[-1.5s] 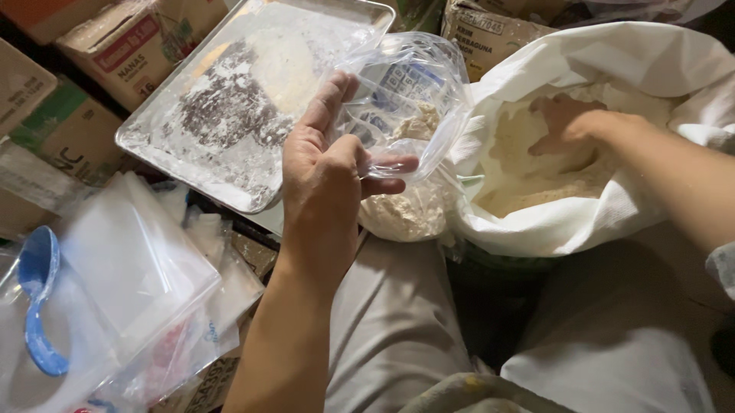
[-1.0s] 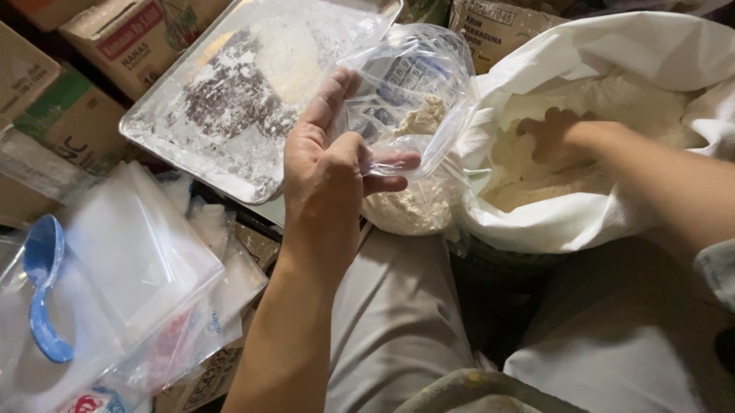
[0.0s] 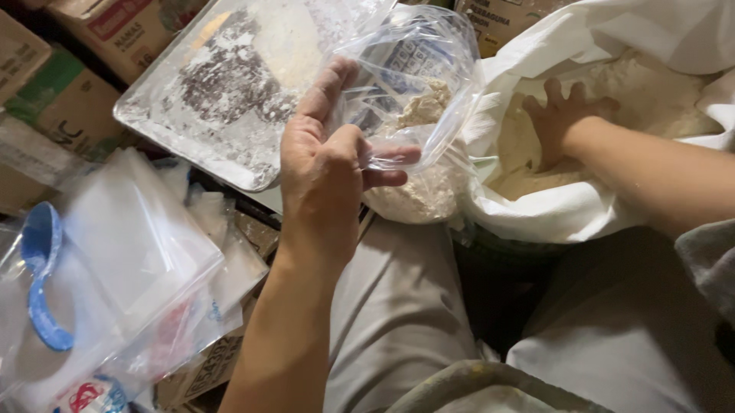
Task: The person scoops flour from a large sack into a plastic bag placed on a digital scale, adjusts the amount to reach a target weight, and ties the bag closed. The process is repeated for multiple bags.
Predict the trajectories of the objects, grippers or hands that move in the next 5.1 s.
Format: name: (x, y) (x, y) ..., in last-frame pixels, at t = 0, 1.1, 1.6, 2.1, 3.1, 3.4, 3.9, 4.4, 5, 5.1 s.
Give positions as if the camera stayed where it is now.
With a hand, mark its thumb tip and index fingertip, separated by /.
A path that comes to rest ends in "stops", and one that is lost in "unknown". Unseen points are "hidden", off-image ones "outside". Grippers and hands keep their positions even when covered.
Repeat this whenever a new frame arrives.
clear plastic bag of flour: (409, 122) (409, 126) (408, 125) (411, 123) (441, 158) (450, 182) (460, 176) (450, 164) (414, 152) (409, 154)
translucent plastic scoop: (523, 135) (531, 142) (531, 153) (537, 163) (606, 85) (619, 55) (590, 52) (532, 62) (467, 39) (435, 62)
left hand: (359, 145)/(345, 59) (357, 147)/(352, 64) (357, 148)/(350, 63) (358, 147)/(351, 63) (486, 54)/outside (530, 70)/(521, 24) (534, 45)/(538, 15) (503, 42)/outside (405, 68)/outside (387, 75)/outside
right hand: (539, 177)/(527, 102) (548, 162)/(544, 122) (541, 144)/(538, 122) (560, 134)/(550, 132) (674, 50)/(653, 48) (701, 1)/(697, 22) (577, 21)/(581, 7) (500, 28)/outside (447, 15)/outside (427, 47)/(415, 2)

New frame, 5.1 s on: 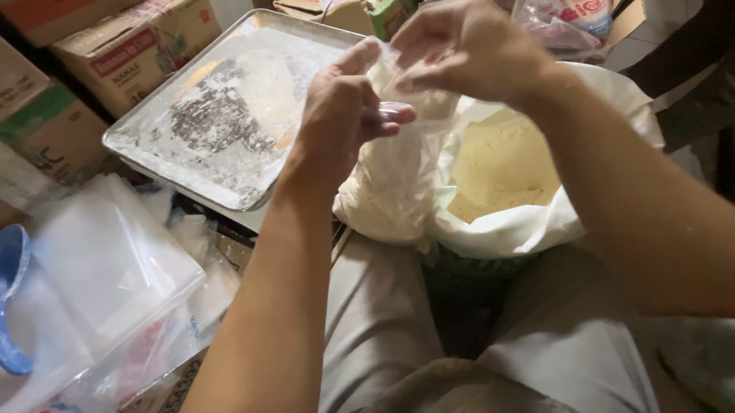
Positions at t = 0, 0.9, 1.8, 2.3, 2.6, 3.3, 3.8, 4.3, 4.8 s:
clear plastic bag of flour: (388, 172) (378, 211) (367, 210) (373, 208) (376, 207) (378, 206) (378, 191) (379, 184) (386, 186)
translucent plastic scoop: (411, 98) (357, 144) (354, 132) (363, 107) (365, 101) (388, 121) (444, 109) (511, 100) (496, 55)
left hand: (373, 105)/(370, 46) (317, 162)/(329, 97) (302, 154)/(312, 84) (308, 148)/(316, 82) (306, 148)/(312, 87) (305, 163)/(322, 105) (307, 166)/(321, 110) (308, 167)/(320, 111) (330, 150)/(332, 95)
right hand: (406, 85)/(397, 52) (354, 189)/(351, 145) (345, 162)/(349, 102) (349, 135)/(343, 49) (367, 136)/(325, 25) (415, 136)/(411, 31) (498, 102)/(465, 60) (577, 99)/(533, 71) (578, 44)/outside

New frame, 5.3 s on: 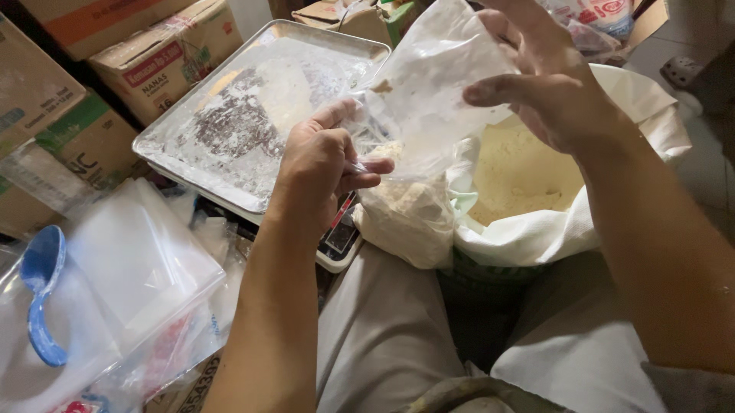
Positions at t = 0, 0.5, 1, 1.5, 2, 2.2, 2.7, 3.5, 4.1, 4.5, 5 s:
clear plastic bag of flour: (402, 201) (402, 195) (397, 181) (387, 174) (381, 170) (379, 166) (380, 165) (383, 165) (384, 167) stops
translucent plastic scoop: (442, 89) (483, 96) (554, 117) (535, 143) (515, 146) (514, 142) (510, 147) (503, 154) (504, 185) (501, 191) (503, 196)
left hand: (346, 158)/(355, 105) (341, 164)/(352, 112) (326, 183)/(340, 131) (304, 175)/(313, 110) (296, 168)/(305, 109) (295, 167)/(305, 109) (294, 166)/(302, 108) (298, 165)/(307, 107) (298, 169)/(307, 111) (300, 171)/(309, 113) (302, 172)/(312, 114)
right hand: (474, 94)/outside (564, 83)/(507, 44) (592, 111)/(578, 54) (563, 173)/(521, 131) (545, 150)/(518, 115) (514, 162)/(521, 106) (500, 168)/(526, 108) (508, 184)/(512, 128) (517, 187)/(512, 173) (506, 186)/(500, 160) (520, 179)/(507, 172)

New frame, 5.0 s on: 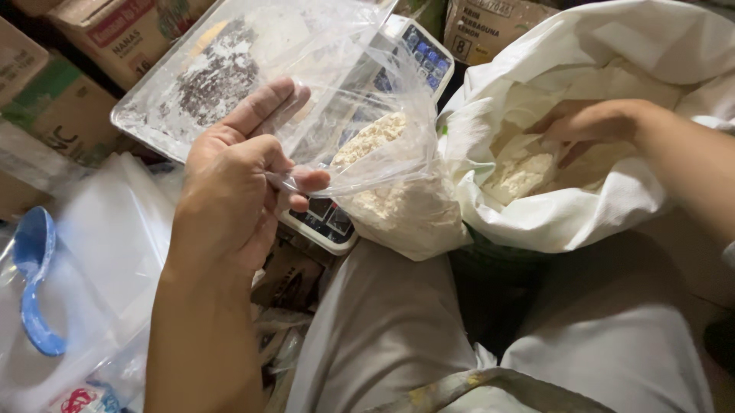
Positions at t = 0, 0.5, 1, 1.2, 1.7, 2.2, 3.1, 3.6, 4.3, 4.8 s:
clear plastic bag of flour: (385, 155) (398, 157) (425, 144) (434, 141) (461, 152) (465, 153) (434, 169) (423, 200) (381, 176) (351, 181)
translucent plastic scoop: (525, 166) (544, 158) (569, 101) (601, 72) (628, 31) (561, 46) (442, 84) (402, 133) (356, 65) (320, 41)
left hand: (279, 164)/(290, 86) (303, 149)/(311, 72) (377, 93)/(374, 31) (406, 64)/(425, 41) (489, 38)/(500, 45) (510, 41)/(526, 39) (387, 119)/(403, 58) (350, 168)/(364, 96) (267, 120)/(291, 30) (213, 104)/(232, 11)
right hand: (546, 146)/(530, 138) (596, 139)/(582, 143) (633, 75)/(626, 88) (676, 40)/(669, 54) outside (536, 31)/(581, 19) (437, 94)/(421, 34) (411, 164)/(353, 100) (364, 99)/outside (323, 29)/outside

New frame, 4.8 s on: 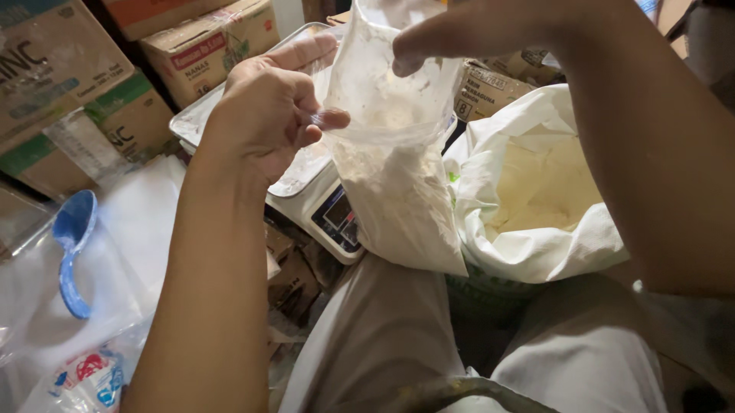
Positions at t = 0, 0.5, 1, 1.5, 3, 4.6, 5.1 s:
clear plastic bag of flour: (396, 178) (395, 183) (398, 177) (398, 177) (409, 172) hidden (288, 51)
translucent plastic scoop: (394, 71) (391, 42) (386, 66) (416, 21) hidden hidden hidden
left hand: (311, 101)/(335, 42) (306, 107)/(324, 54) (294, 120)/(311, 72) (293, 124)/(309, 76) (313, 134)/(323, 90) unknown
right hand: (401, 62)/(419, 36) (414, 5)/outside (424, 53)/outside (473, 5)/outside (557, 151)/(514, 153) unknown

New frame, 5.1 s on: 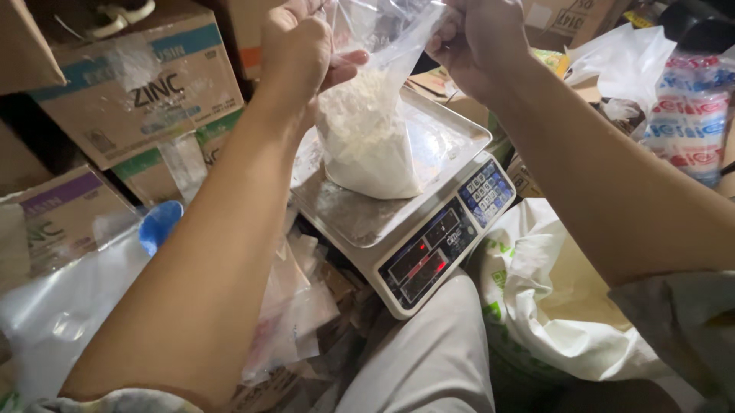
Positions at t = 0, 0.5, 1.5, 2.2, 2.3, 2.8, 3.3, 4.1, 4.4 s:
clear plastic bag of flour: (370, 115) (366, 123) (358, 129) stops
blue plastic ladle: (158, 232) (158, 232) (158, 232) (158, 232) (158, 232) (158, 232) (158, 232) (257, 247) (358, 234)
left hand: (325, 16)/outside (334, 20)/(341, 26) (299, 175)/(298, 154) (350, 173)/(354, 173) (364, 168)/(368, 175) (340, 206)/(333, 202) (147, 295)/(94, 299) (267, 291)/(263, 302) (389, 304)/(373, 299)

